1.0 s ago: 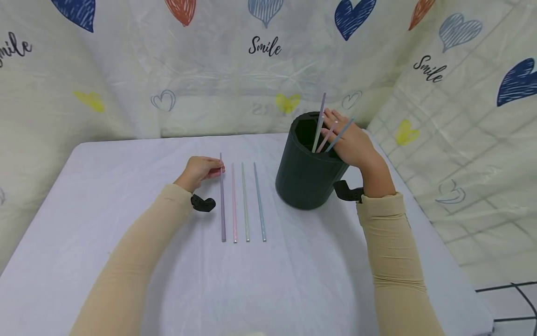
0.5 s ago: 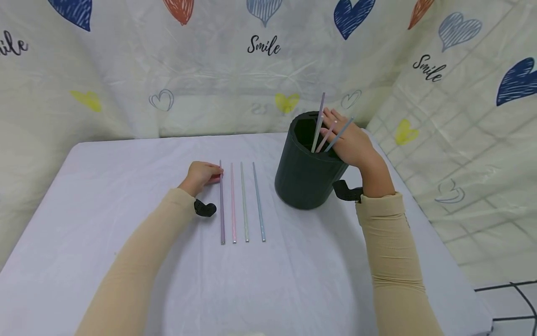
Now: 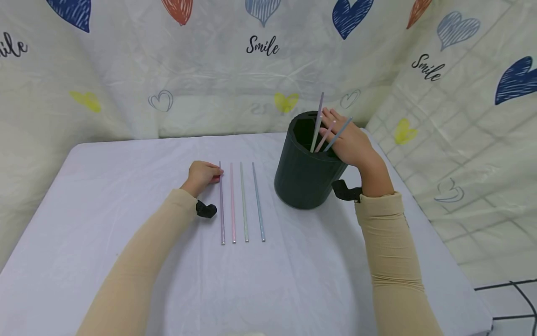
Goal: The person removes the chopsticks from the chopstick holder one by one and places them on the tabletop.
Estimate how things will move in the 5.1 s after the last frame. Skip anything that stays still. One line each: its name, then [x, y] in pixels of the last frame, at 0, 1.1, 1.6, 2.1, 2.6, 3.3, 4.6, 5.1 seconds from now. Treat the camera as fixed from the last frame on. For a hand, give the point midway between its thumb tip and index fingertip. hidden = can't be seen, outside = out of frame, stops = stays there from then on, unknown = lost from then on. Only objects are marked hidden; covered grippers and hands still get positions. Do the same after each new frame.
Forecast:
pale green chopstick: [315, 138] [315, 138] [315, 138] [315, 140] [315, 140] [317, 113] [225, 126] [212, 163]
left hand: [228, 171] [279, 135] [312, 130] [326, 131] [328, 133] [328, 96] [211, 90] [209, 125]

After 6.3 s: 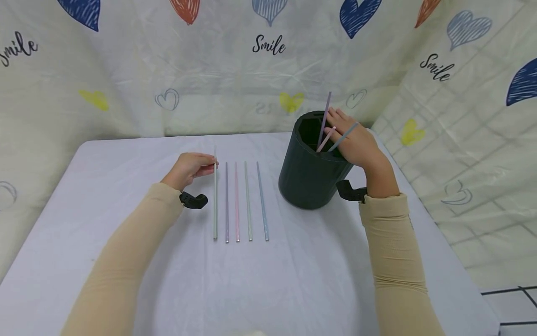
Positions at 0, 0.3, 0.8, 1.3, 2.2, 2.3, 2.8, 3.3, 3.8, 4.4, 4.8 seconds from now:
pale green chopstick: [216, 193] [214, 197] [214, 201] stops
purple chopstick: [324, 120] [324, 120] [324, 120] [324, 120] [324, 120] [324, 120] [326, 121] [328, 123] [329, 106] [315, 65] [274, 65]
left hand: [222, 159] [222, 164] [222, 170] [220, 170] [282, 117] [295, 113] [331, 107] [341, 112] [344, 85] [311, 32] [261, 22]

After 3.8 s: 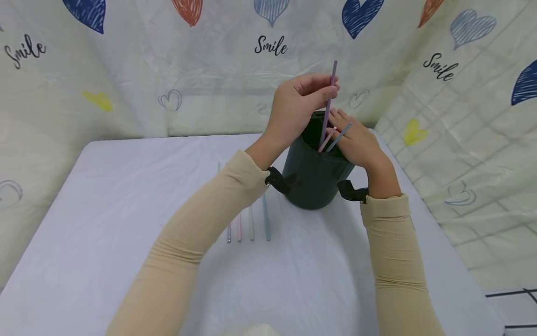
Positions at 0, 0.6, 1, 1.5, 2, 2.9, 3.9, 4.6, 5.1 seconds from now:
purple chopstick: [328, 105] [309, 63] [271, 64] [231, 100] [210, 152] [194, 188] [201, 198] [200, 200] [204, 193]
left hand: [344, 84] [309, 31] [260, 22] [226, 64] [216, 117] [206, 151] [212, 166] [215, 171] [220, 159]

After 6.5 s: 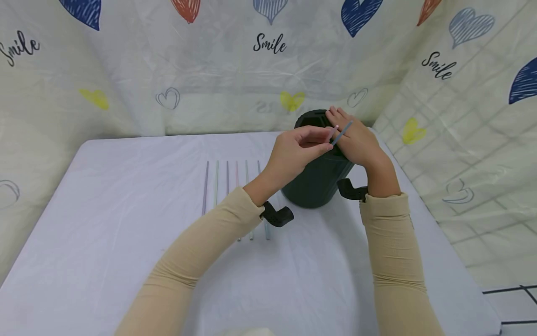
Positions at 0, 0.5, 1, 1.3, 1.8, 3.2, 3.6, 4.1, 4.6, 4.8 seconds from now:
pink chopstick: [332, 133] [323, 132] [307, 113] [287, 106] [246, 107] [183, 186] [185, 192] [184, 198] [186, 200] [187, 201]
left hand: [340, 140] [337, 125] [316, 100] [286, 90] [244, 89] [194, 150] [198, 159] [197, 167] [198, 173] [196, 168]

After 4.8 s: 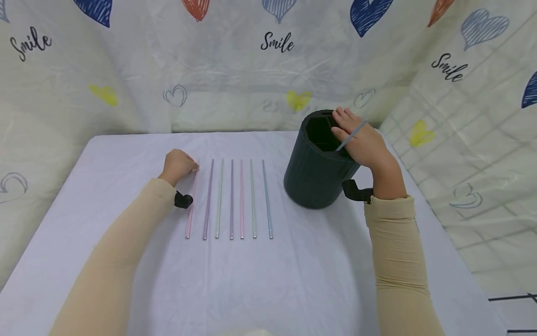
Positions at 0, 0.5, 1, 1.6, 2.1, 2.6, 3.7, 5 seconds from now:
blue chopstick: [352, 135] [352, 135] [352, 135] [354, 133] [354, 132] [341, 107] [198, 173] [176, 192]
left hand: [202, 166] [249, 133] [309, 127] [362, 134] [365, 133] [361, 90] [202, 132] [192, 160]

